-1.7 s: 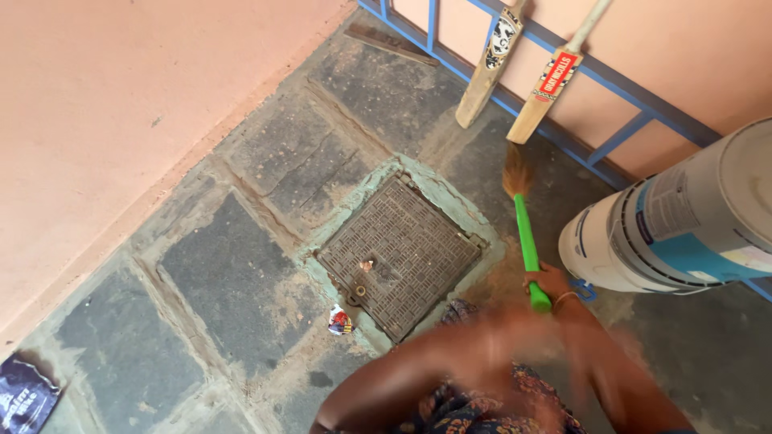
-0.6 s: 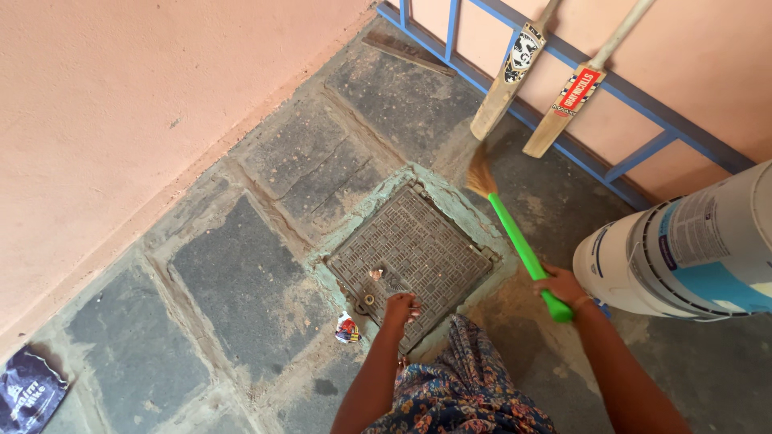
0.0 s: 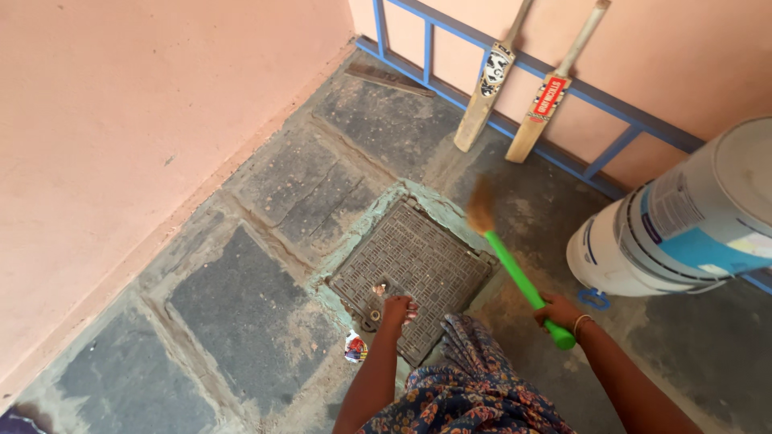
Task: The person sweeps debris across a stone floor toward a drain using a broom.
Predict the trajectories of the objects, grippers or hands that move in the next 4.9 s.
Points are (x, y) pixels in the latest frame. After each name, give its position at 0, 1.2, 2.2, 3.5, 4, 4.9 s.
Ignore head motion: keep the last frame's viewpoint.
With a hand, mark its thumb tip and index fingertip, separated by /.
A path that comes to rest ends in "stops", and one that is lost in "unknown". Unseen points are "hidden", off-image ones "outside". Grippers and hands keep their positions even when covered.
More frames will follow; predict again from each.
grass broom with green handle: (509, 263) (446, 346) (446, 361) (441, 395) (423, 419) outside
left hand: (412, 291)/(416, 294) (367, 334)/(370, 337) (370, 349)/(372, 352) (365, 377)/(368, 378) (358, 403)/(358, 405) outside
right hand: (531, 315)/(530, 295) (473, 433)/(476, 411) outside/(474, 430) outside outside outside

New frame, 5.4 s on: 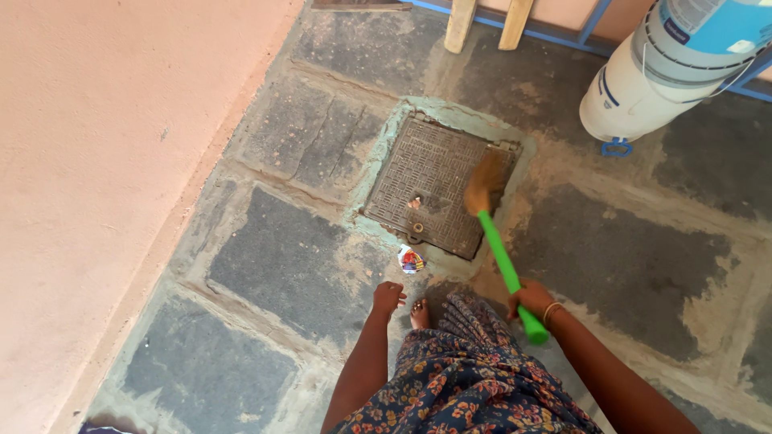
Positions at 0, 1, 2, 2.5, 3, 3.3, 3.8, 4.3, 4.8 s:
grass broom with green handle: (496, 245) (439, 224) (421, 217) (483, 201) (413, 231) (479, 211) (431, 242) (464, 263) (410, 312)
crumpled colourful snack wrapper: (410, 259) (410, 259) (410, 259) (410, 259) (410, 259) (410, 259) (410, 259) (410, 259) (394, 245)
left hand: (404, 280)/(405, 283) (365, 241)/(366, 245) (356, 245)/(358, 250) (373, 235)/(373, 240) (374, 238)/(375, 241) (376, 244)/(376, 248) (375, 251)/(376, 256) (372, 266)/(374, 269) (371, 293)/(372, 295)
right hand: (511, 299)/(509, 288) (465, 282)/(465, 261) (457, 267)/(452, 240) (486, 248)/(488, 239) (453, 283)/(445, 255) (488, 270)/(493, 244) (454, 302)/(455, 273) (477, 331)/(486, 297) (428, 378)/(427, 341)

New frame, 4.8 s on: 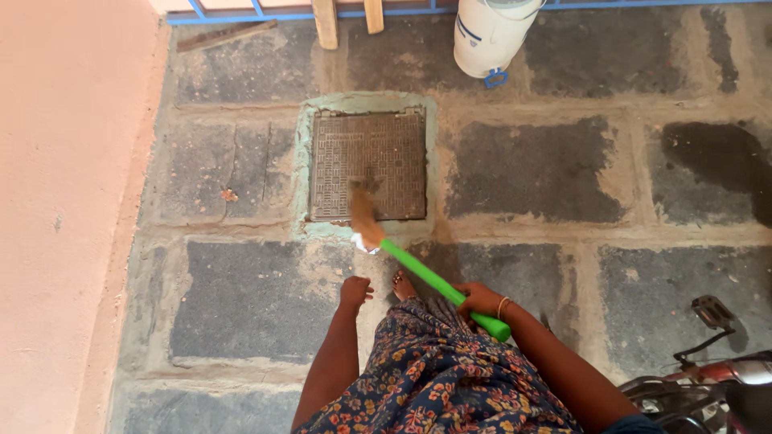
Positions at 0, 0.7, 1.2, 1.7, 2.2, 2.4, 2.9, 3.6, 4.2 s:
grass broom with green handle: (417, 268) (485, 259) (479, 269) (463, 254) (386, 293) (413, 274) (417, 311) (444, 283) (355, 309)
crumpled colourful snack wrapper: (365, 244) (350, 266) (350, 266) (350, 266) (350, 266) (350, 266) (350, 266) (350, 266) (315, 283)
left hand: (372, 274)/(373, 278) (376, 302)/(376, 305) (383, 286)/(384, 290) (335, 313)/(336, 316) (317, 321)/(320, 323) (308, 325)/(310, 326) (303, 337)/(305, 340) stops
right hand: (462, 315)/(444, 288) (510, 309)/(505, 278) (513, 317)/(504, 286) (476, 300)/(478, 271) (433, 345)/(425, 314) (448, 343)/(446, 310) (422, 363)/(423, 346) (456, 341)/(462, 310) (392, 351)/(384, 323)

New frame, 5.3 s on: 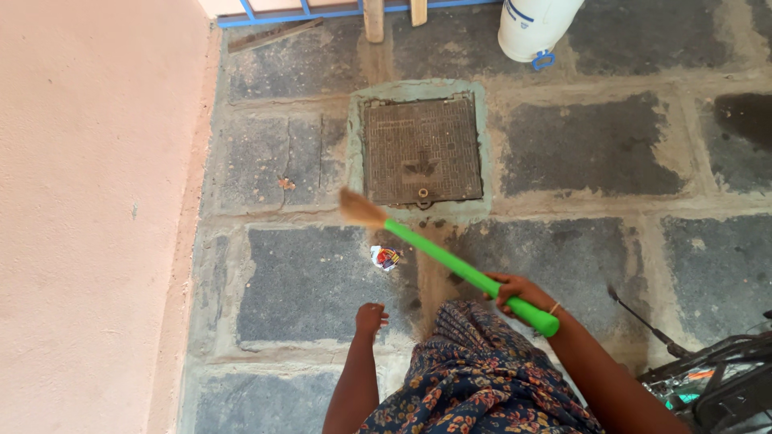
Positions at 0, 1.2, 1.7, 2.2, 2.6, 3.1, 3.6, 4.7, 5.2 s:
grass broom with green handle: (442, 257) (496, 172) (449, 223) (478, 211) (476, 235) (468, 240) (527, 268) (545, 279) (521, 269)
left hand: (386, 298)/(388, 303) (388, 261)/(391, 265) (389, 293)/(389, 296) (374, 283)/(375, 288) (374, 272)/(375, 277) (384, 265)/(383, 272) (382, 274)/(381, 280) (414, 286)/(412, 289) (423, 291)/(420, 295)
right hand: (500, 302)/(481, 276) (537, 210)/(523, 189) (482, 261)/(473, 237) (510, 259)/(508, 234) (494, 289)/(496, 263) (504, 305)/(501, 278) (519, 302)/(518, 302) (552, 322)/(548, 311) (567, 331)/(555, 306)

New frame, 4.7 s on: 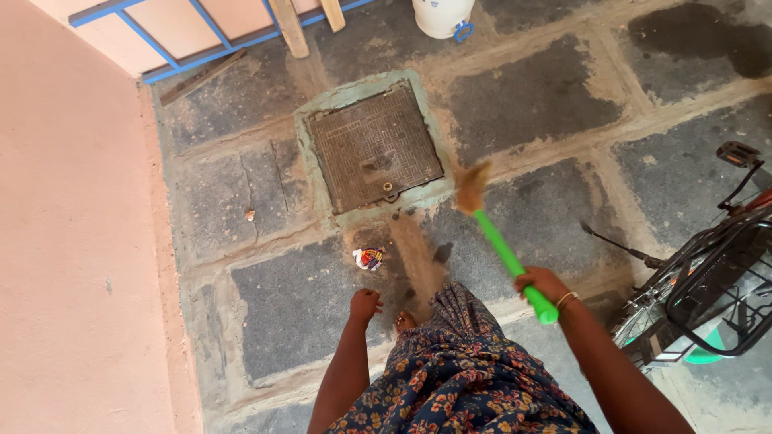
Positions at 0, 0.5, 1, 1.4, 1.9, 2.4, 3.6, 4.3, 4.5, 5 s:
grass broom with green handle: (499, 245) (472, 242) (505, 254) (438, 284) (499, 262) (409, 309) (391, 368) (413, 366) (381, 384) (483, 351)
left hand: (381, 286)/(381, 290) (391, 289)/(390, 293) (385, 311)/(384, 313) (381, 319)/(381, 322) (369, 343)/(369, 346) (350, 355)/(350, 357) (332, 391)/(333, 388) (335, 391)/(338, 388) (343, 390)/(345, 386) (346, 399)/(348, 397)
right hand: (514, 283)/(510, 274) (527, 289)/(514, 267) (524, 299)/(520, 285) (488, 326)/(472, 301) (513, 303)/(508, 292) (448, 352)/(441, 325) (450, 430)/(434, 392) (442, 432)/(437, 395) outside/(422, 402) (509, 423)/(507, 382)

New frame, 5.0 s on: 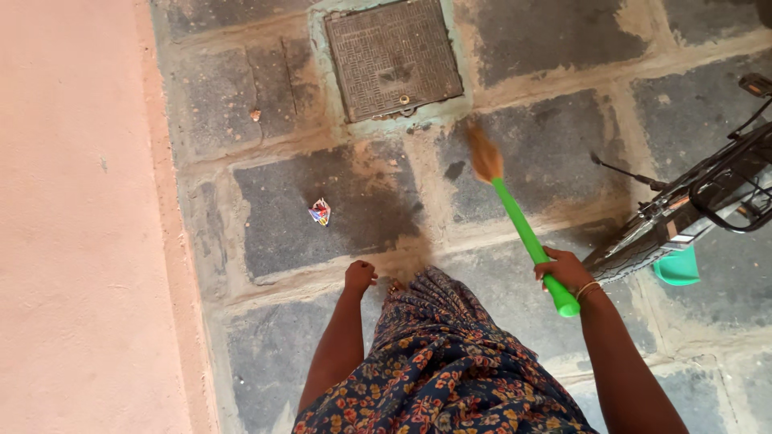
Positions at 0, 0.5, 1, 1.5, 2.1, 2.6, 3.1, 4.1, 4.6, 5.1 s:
grass broom with green handle: (516, 217) (460, 265) (530, 214) (428, 232) (490, 171) (430, 185) (538, 102) (492, 78) (438, 89) (424, 42)
left hand: (375, 261)/(375, 262) (401, 265)/(402, 267) (390, 276)/(390, 276) (370, 261)/(371, 260) (340, 256)/(344, 258) (350, 223)/(352, 225) (379, 178)/(379, 183) (386, 159)/(385, 164) (360, 145)/(362, 151) (335, 111)/(338, 116)
right hand: (537, 275)/(535, 247) (519, 318)/(502, 286) (561, 261)/(549, 238) (476, 273)/(465, 250) (503, 208)/(500, 196) (474, 224)/(461, 203) (553, 149)/(553, 131) (522, 116)/(514, 103) (463, 128)/(460, 111) (478, 69)/(462, 59)

